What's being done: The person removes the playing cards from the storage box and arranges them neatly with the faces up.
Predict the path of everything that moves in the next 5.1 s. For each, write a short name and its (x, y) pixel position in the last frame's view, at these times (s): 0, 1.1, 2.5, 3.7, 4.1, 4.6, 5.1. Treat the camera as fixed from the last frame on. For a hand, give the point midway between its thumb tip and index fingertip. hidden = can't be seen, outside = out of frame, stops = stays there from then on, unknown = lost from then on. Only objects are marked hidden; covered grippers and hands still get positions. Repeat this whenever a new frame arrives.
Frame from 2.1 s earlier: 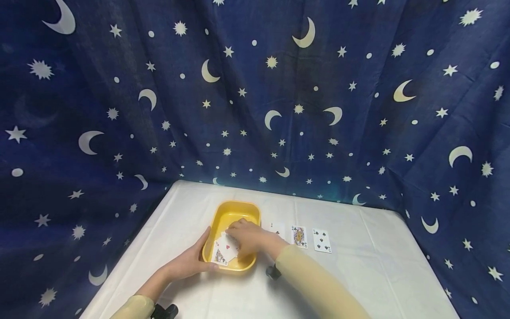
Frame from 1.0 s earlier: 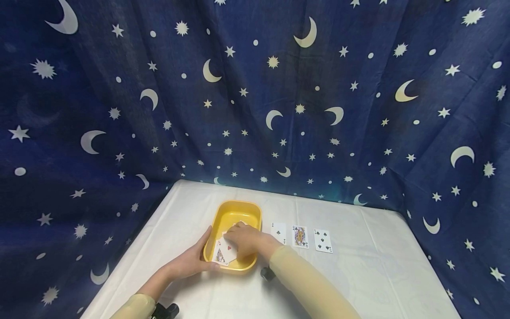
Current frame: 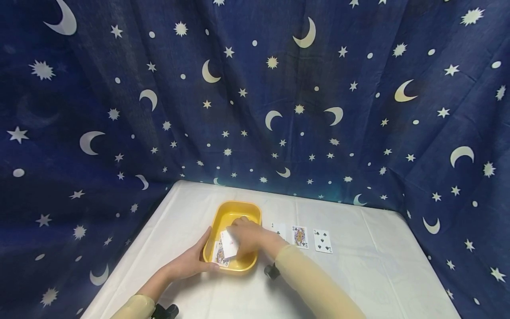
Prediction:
ace of hearts playing card: (230, 243) (250, 229) (315, 228) (342, 243) stops
right hand: (232, 246) (251, 231) (321, 230) (348, 247) stops

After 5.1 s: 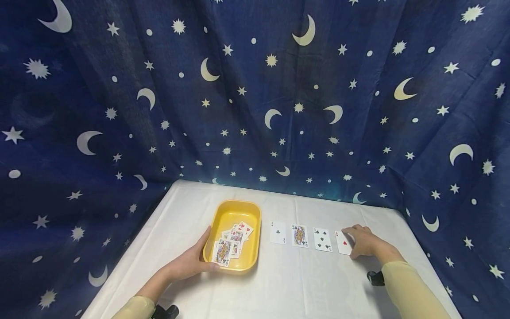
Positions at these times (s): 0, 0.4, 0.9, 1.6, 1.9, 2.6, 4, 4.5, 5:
black queen playing card: (223, 253) (223, 253) (223, 253) (223, 253) (223, 251) (224, 253) (240, 231) (274, 224) (314, 226)
right hand: (350, 245) (339, 230) (294, 218) (232, 247) (228, 255) (226, 256) (241, 233) (279, 225) (318, 228)

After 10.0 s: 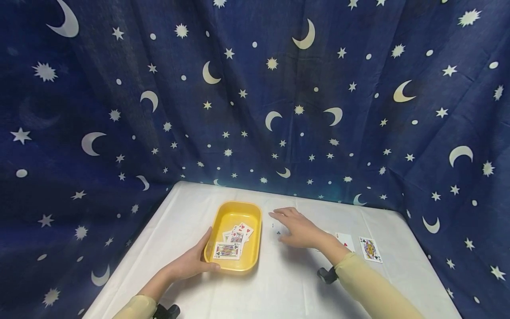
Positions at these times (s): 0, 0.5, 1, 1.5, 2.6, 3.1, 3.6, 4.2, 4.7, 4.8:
black king playing card: (227, 251) (227, 251) (226, 252) (226, 247) (229, 249) (229, 249) (229, 250) (231, 240) (249, 225) (255, 225)
right hand: (275, 227) (245, 236) (233, 251) (232, 256) (232, 253) (231, 253) (231, 252) (233, 243) (251, 229) (256, 228)

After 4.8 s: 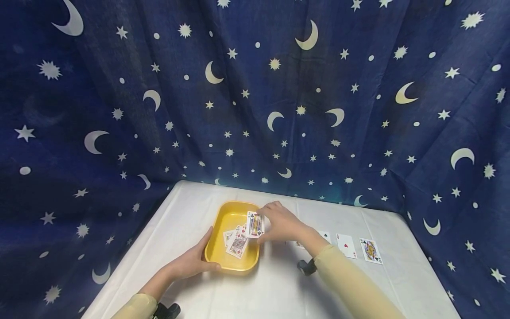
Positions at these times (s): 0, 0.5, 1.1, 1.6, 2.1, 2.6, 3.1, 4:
black king playing card: (256, 225) (277, 234) (281, 253) (277, 263) stops
right hand: (257, 228) (279, 236) (284, 257) (281, 267) (280, 268) (280, 268) (280, 266) (253, 237)

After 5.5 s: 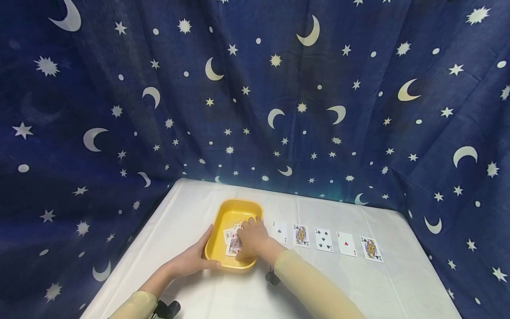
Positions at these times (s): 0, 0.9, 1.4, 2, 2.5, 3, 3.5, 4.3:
red jack playing card: (235, 244) (235, 243) (239, 232) (270, 224) (290, 237) (301, 250) (304, 261) (303, 266)
right hand: (240, 249) (238, 248) (241, 234) (271, 226) (293, 240) (304, 252) (307, 264) (306, 270)

